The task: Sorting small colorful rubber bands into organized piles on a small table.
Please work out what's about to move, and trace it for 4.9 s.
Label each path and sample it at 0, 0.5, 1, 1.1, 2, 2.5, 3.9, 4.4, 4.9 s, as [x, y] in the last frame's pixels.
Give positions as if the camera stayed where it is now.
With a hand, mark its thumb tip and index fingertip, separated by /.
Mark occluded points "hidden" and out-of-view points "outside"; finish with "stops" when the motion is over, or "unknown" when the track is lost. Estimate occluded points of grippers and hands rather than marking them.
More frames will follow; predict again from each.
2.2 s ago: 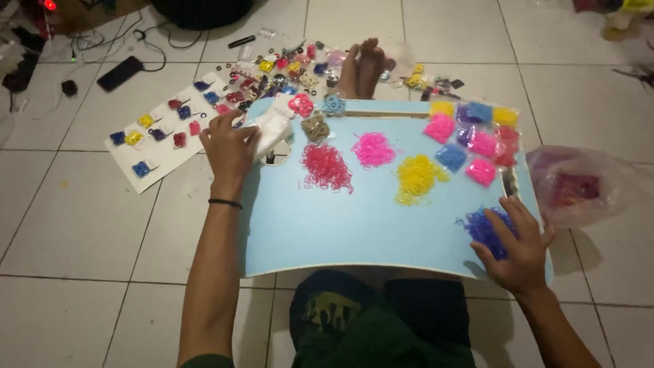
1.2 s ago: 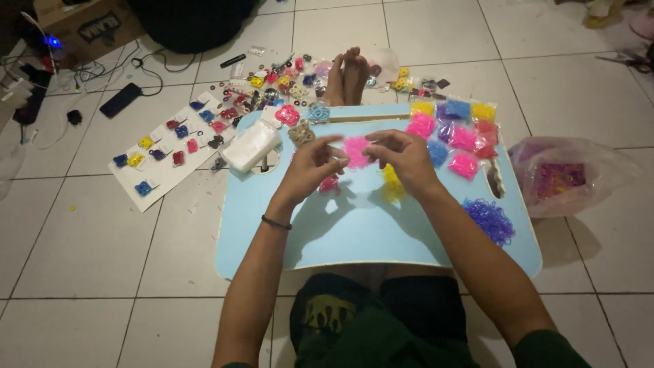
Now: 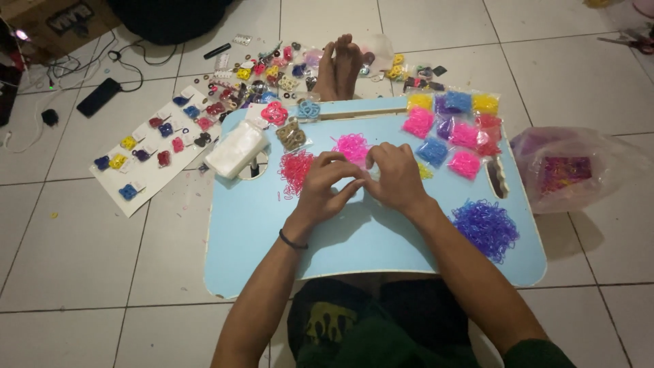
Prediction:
small clear plastic bag: [366, 176] [369, 178] [364, 181] [365, 182] [359, 162] [357, 172] [343, 179] [351, 184] [350, 178]
left hand: [364, 181]/[366, 178] [366, 194]/[365, 192] [360, 184]/[367, 173] [361, 185]/[368, 172] [337, 161]/[344, 154] [355, 177]/[356, 159] [330, 177]/[331, 173] [346, 186]/[349, 182] [342, 185]/[346, 167]
right hand: [358, 172]/[370, 166] [359, 186]/[363, 164] [356, 186]/[350, 156] [355, 183]/[352, 157] [381, 164]/[379, 149] [356, 178]/[358, 162] [346, 184]/[356, 175] [342, 190]/[350, 178] [344, 185]/[352, 174]

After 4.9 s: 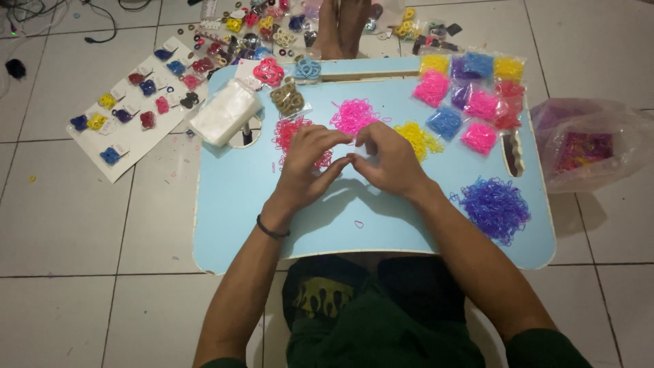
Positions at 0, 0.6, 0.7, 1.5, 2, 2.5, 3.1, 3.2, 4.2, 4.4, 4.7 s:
small clear plastic bag: [357, 149] [381, 162] [382, 162] [366, 155] [366, 155] [371, 154] [338, 164] [338, 170] [345, 159] [349, 165] [344, 164]
left hand: [348, 157]/[354, 137] [360, 219]/[358, 214] [362, 218]/[359, 210] [355, 177]/[354, 168] [372, 171]/[362, 157] [383, 170]/[364, 148] [341, 174]/[328, 163] [348, 184]/[331, 151] [331, 175]/[328, 147] [323, 165]/[315, 143] [350, 174]/[349, 149]
right hand: [349, 156]/[359, 144] [362, 156]/[375, 142] [362, 155]/[376, 139] [355, 161]/[369, 144] [343, 169]/[364, 140] [368, 140]/[372, 125] [351, 161]/[349, 156] [350, 163]/[347, 161] [366, 165]/[364, 165] [375, 159]/[373, 160] [360, 171]/[356, 164]

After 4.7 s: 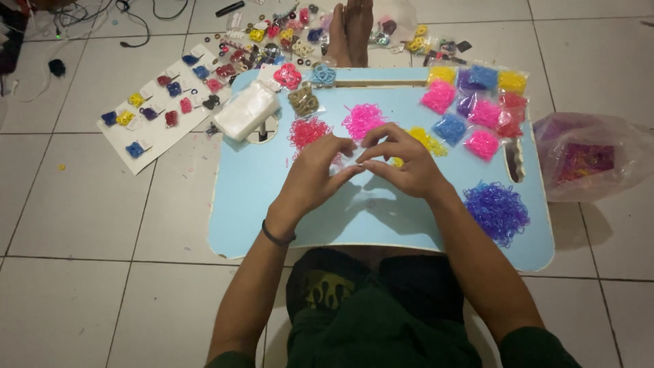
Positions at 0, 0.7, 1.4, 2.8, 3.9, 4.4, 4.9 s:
small clear plastic bag: [350, 159] [310, 147] [315, 156] [329, 162] [335, 157] [339, 142] [337, 151]
left hand: [356, 170]/[356, 146] [319, 142]/[310, 135] [329, 156]/[316, 144] [340, 161]/[333, 141] [297, 213]/[293, 193] unknown
right hand: [365, 167]/[362, 161] [396, 130]/[396, 125] [398, 163]/[392, 157] [377, 207]/[378, 207] [350, 155]/[349, 152] [354, 146]/[353, 143] [352, 154]/[351, 153]

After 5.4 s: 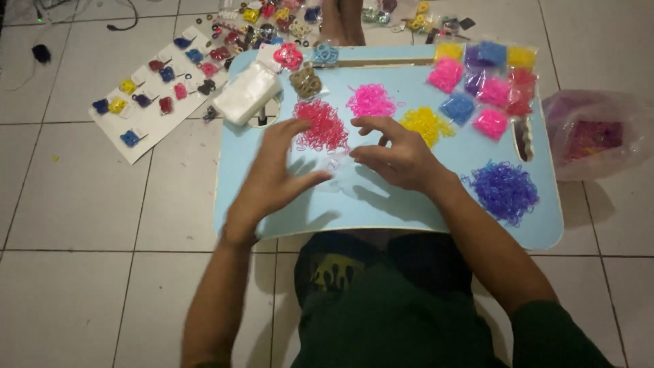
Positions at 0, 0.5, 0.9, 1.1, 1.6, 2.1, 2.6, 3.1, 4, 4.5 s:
left hand: [331, 180]/[314, 126] [344, 164]/[342, 151] [339, 160]/[336, 152] [338, 161]/[336, 154] [343, 166]/[339, 152] stops
right hand: [358, 155]/[351, 155] [411, 154]/[406, 146] [399, 157]/[401, 149] [402, 154]/[403, 147] [347, 155]/[346, 151] [409, 165]/[407, 157] [412, 171]/[414, 167] [421, 157]/[416, 146] [353, 158]/[342, 143] [360, 157]/[356, 139]

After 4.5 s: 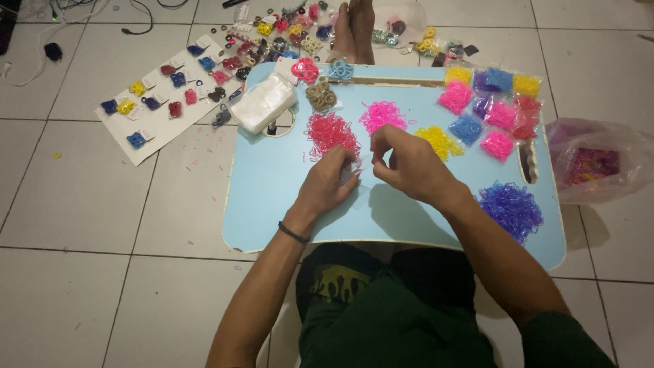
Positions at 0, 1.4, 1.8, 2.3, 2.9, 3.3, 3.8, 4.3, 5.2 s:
small clear plastic bag: [353, 168] [350, 167] [346, 178] [348, 179] [338, 174] [331, 160] [336, 160] [341, 160] [334, 160]
left hand: [358, 175]/[355, 159] [360, 171]/[355, 157] [361, 178]/[356, 157] [360, 171]/[352, 156] [352, 171]/[348, 157] [347, 158]/[335, 146] [349, 162]/[339, 151] [352, 164]/[341, 152] [348, 160]/[336, 148]
right hand: [376, 163]/[373, 146] [392, 167]/[386, 155] [348, 199]/[349, 196] [345, 206]/[340, 194] [360, 185]/[345, 176] [355, 155]/[356, 146] [358, 141]/[359, 137] [348, 157]/[348, 152] [354, 153]/[356, 148]

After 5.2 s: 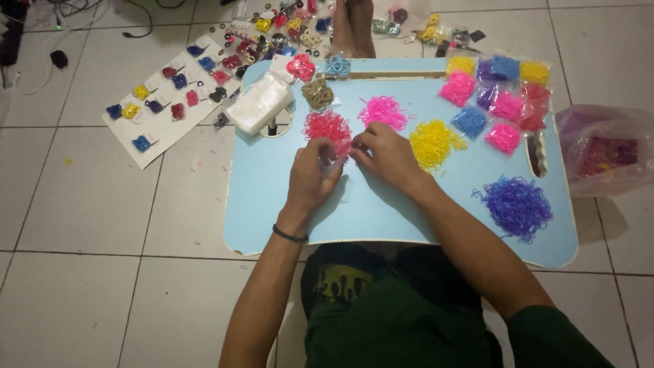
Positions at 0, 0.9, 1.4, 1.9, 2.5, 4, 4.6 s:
small clear plastic bag: [332, 160] [331, 160] [332, 160] [336, 161] [337, 160] [348, 156] [337, 144]
left hand: [346, 160]/[334, 149] [345, 160]/[332, 149] [346, 162]/[334, 149] [347, 162]/[335, 150] [347, 162]/[336, 148] [355, 169]/[344, 153] [322, 146]/[323, 145]
right hand: [354, 151]/[356, 145] [359, 138]/[357, 136] [357, 134]/[357, 130] [347, 151]/[342, 148] [348, 152]/[346, 147] [339, 170]/[344, 168] [361, 141]/[354, 145]

